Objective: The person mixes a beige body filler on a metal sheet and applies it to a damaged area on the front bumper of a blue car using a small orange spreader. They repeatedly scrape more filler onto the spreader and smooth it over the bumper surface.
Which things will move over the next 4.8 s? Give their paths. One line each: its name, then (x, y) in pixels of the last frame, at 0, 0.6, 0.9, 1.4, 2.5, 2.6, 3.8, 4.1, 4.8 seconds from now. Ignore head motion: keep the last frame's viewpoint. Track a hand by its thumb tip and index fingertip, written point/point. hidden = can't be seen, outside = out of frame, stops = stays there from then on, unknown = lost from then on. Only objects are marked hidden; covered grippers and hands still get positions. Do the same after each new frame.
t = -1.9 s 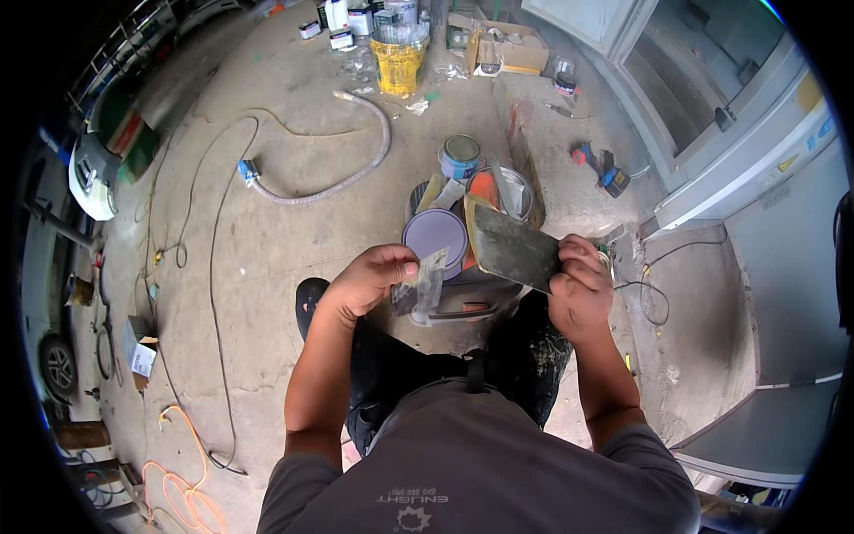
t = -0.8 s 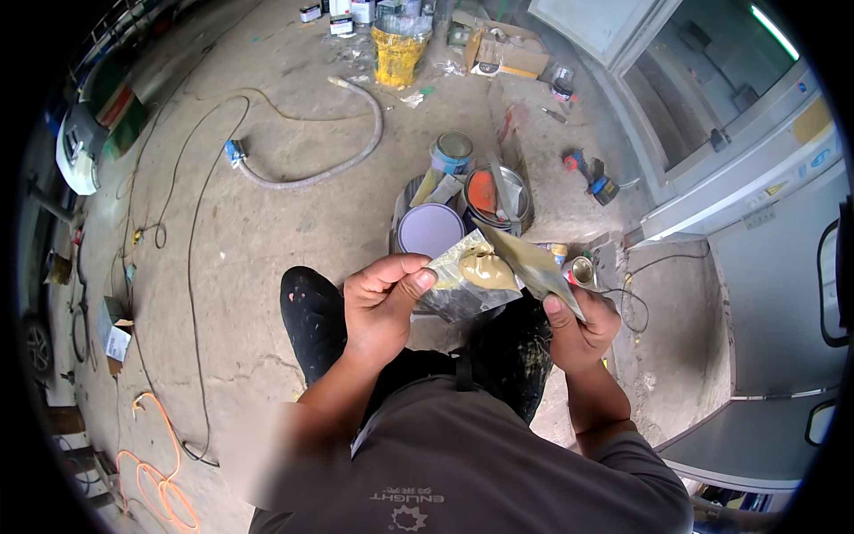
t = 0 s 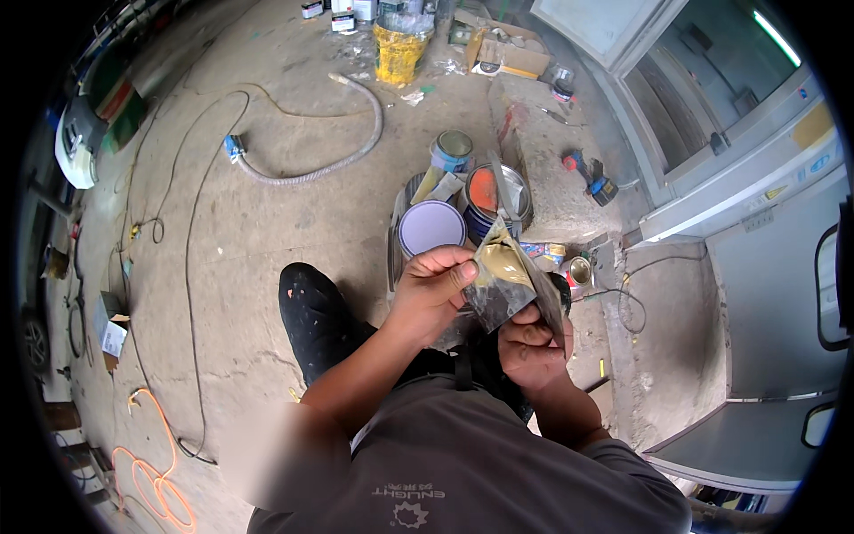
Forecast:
metal sheet with blob of beige filler: (499, 276) (476, 272) (470, 290) (469, 297) (344, 301) (338, 301) (218, 297) (218, 306) (209, 308)
metal scraper with beige-coated edge: (544, 296) (547, 267) (521, 318) (523, 329) (297, 296) (292, 297) (232, 296) (231, 303) (223, 306)
can with lavender lid: (431, 230) (431, 230) (431, 230) (431, 230) (423, 239) (424, 238) (359, 289) stops
left hand: (468, 265)/(479, 256) (445, 272)/(450, 262) (440, 283)/(443, 272) (435, 293)/(439, 284) (321, 311)/(327, 303) (315, 312)/(321, 304) (203, 305)/(205, 301) (200, 310)/(201, 310) (196, 316)/(201, 313)
right hand: (553, 292)/(531, 282) (569, 298)/(557, 280) (516, 344)/(515, 336) (534, 343)/(530, 343) (406, 256)/(418, 216) (408, 256)/(419, 216) (361, 314)/(359, 294) (358, 312)/(358, 293) (342, 287)/(348, 286)

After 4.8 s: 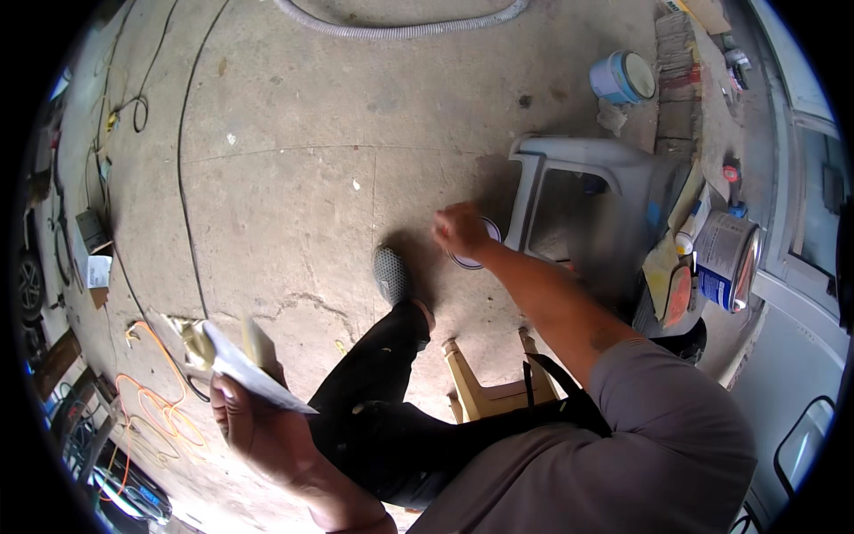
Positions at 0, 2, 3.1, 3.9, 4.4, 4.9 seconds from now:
metal sheet with blob of beige filler: (233, 360) hidden (591, 477) outside outside outside
orange spreader: (735, 251) (735, 251) (735, 251) (735, 251) (720, 229) hidden
left hand: (217, 392)/(223, 380) (274, 325)/(254, 333) (563, 521)/(559, 491) outside outside outside
right hand: (438, 224)/(444, 220) (421, 257)/(420, 247) outside/(439, 500) (548, 457)/(541, 449) (691, 237)/(694, 227) unknown

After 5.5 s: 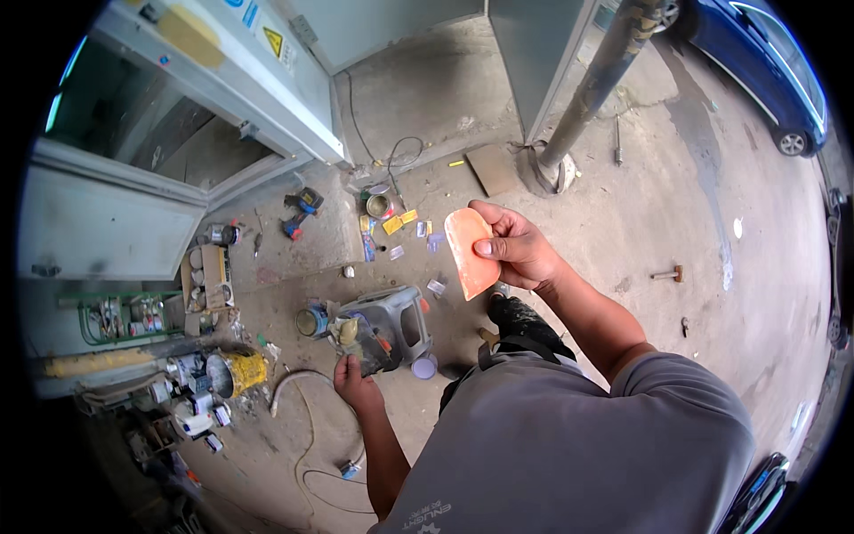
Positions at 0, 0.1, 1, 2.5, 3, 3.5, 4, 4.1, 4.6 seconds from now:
metal sheet with blob of beige filler: (360, 344) (376, 308) (618, 151) (656, 43) outside outside outside stops
orange spreader: (471, 251) (543, 197) (757, 155) (730, 48) outside outside outside stops
left hand: (351, 359)/(352, 351) (372, 319)/(373, 313) (609, 143)/(609, 144) (651, 40)/(649, 41) outside outside outside stops
right hand: (484, 246)/(467, 230) (541, 203)/(525, 189) (740, 170)/(742, 175) (729, 66)/(725, 70) outside outside outside stops

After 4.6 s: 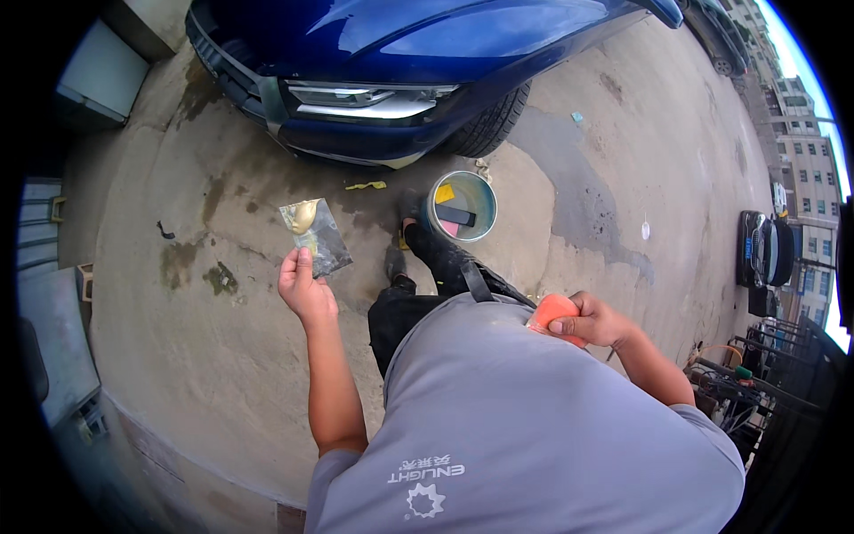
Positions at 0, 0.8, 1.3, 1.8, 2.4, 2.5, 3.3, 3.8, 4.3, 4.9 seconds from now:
metal sheet with blob of beige filler: (315, 236) (342, 232) (396, 230) (415, 266) (330, 226) (326, 210) (325, 212) (338, 216) (351, 213) (347, 227)
metal scraper with beige-coated edge: hidden hidden hidden (390, 229) hidden hidden hidden hidden (338, 192) (341, 199)
orange spreader: (555, 318) (532, 322) (465, 252) (412, 233) (329, 207) (327, 192) (331, 196) (342, 196) (349, 194) (356, 206)
left hand: (302, 250)/(303, 244) (326, 240)/(326, 238) (387, 234)/(386, 234) (401, 260)/(403, 258) (324, 220)/(324, 219) (322, 207)/(321, 205) (321, 210)/(321, 206) (332, 212)/(333, 209) (343, 211)/(344, 208) (340, 219)/(344, 219)
right hand: (551, 327)/(545, 329) (532, 325)/(516, 323) (469, 249)/(454, 251) (423, 226)/(406, 235) (398, 140)/(430, 139) (386, 155)/(412, 156) (408, 159)/(411, 160) (411, 158)/(422, 156) (363, 186)/(349, 193) (360, 221)/(354, 187)

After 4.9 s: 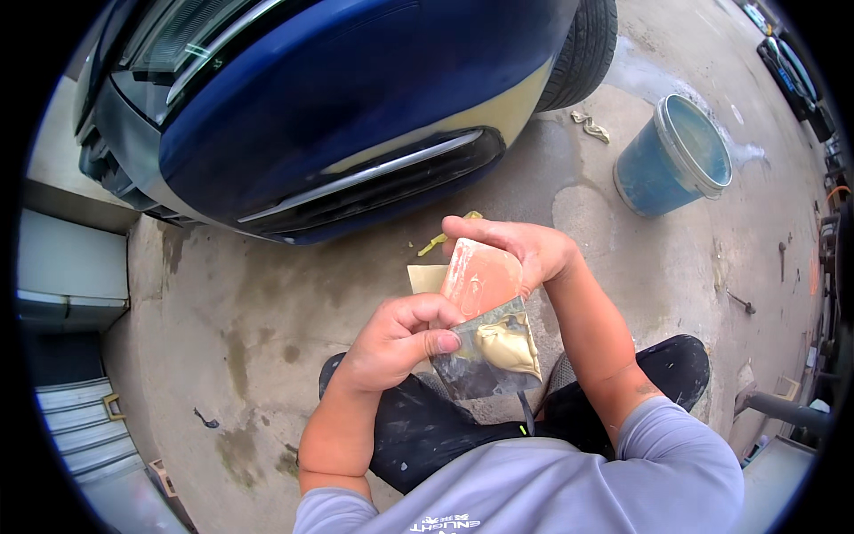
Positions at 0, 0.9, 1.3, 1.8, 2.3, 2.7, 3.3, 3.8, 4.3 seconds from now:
metal sheet with blob of beige filler: (488, 352) (353, 299) (416, 269) (401, 268) (412, 275) (398, 282) (411, 284) (419, 297) (416, 304)
metal scraper with beige-coated edge: (427, 280) (380, 289) (352, 293) (339, 299) (340, 303) (338, 308) (358, 288) (377, 286) (373, 288)
orange spreader: (480, 278) (478, 272) (535, 223) (460, 368) (491, 278) (451, 278) (546, 185) (540, 116) (526, 101)
left hand: (456, 342)/(464, 332) (341, 332)/(337, 316) (400, 297)/(391, 284) (393, 295)/(381, 286) (399, 304)/(389, 296) (393, 313)/(383, 305) (402, 308)/(390, 297) (411, 305)/(405, 305) (407, 312)/(400, 311)
right hand: (515, 314)/(443, 231) (501, 272)/(487, 250) (546, 225)/(527, 185) (450, 390)/(448, 379) (490, 298)/(509, 283) (469, 293)/(463, 288) (544, 190)/(526, 170) (534, 120)/(529, 111) (525, 109)/(521, 105)

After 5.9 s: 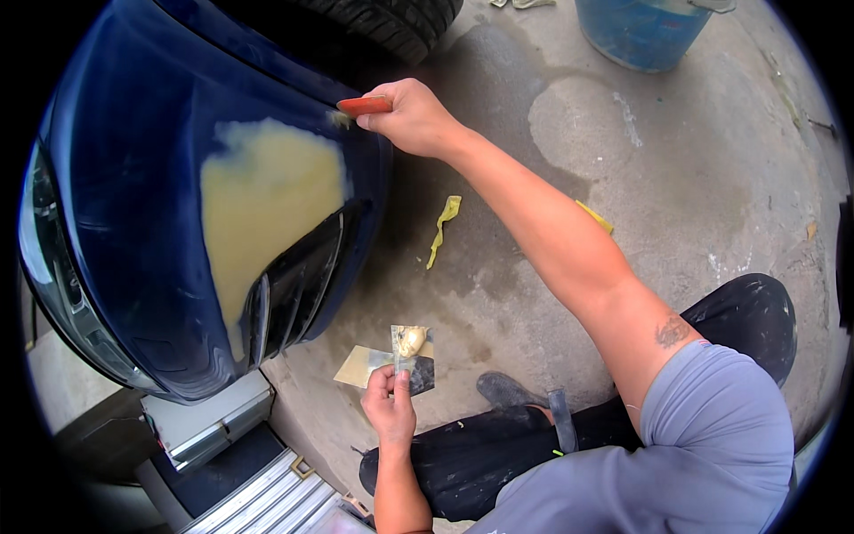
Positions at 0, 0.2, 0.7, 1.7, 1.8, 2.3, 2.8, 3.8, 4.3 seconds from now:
orange spreader: (364, 105) (360, 116) (372, 108) (366, 135) (373, 118) (358, 134) (345, 105) (360, 101) (354, 136)
right hand: (359, 120)/(353, 114) (363, 130)/(357, 126) (367, 123)/(360, 115) (369, 144)/(363, 139) (369, 134)/(363, 128) (361, 140)/(357, 136) (350, 122)/(344, 117) (360, 117)/(352, 113) (359, 141)/(350, 137)

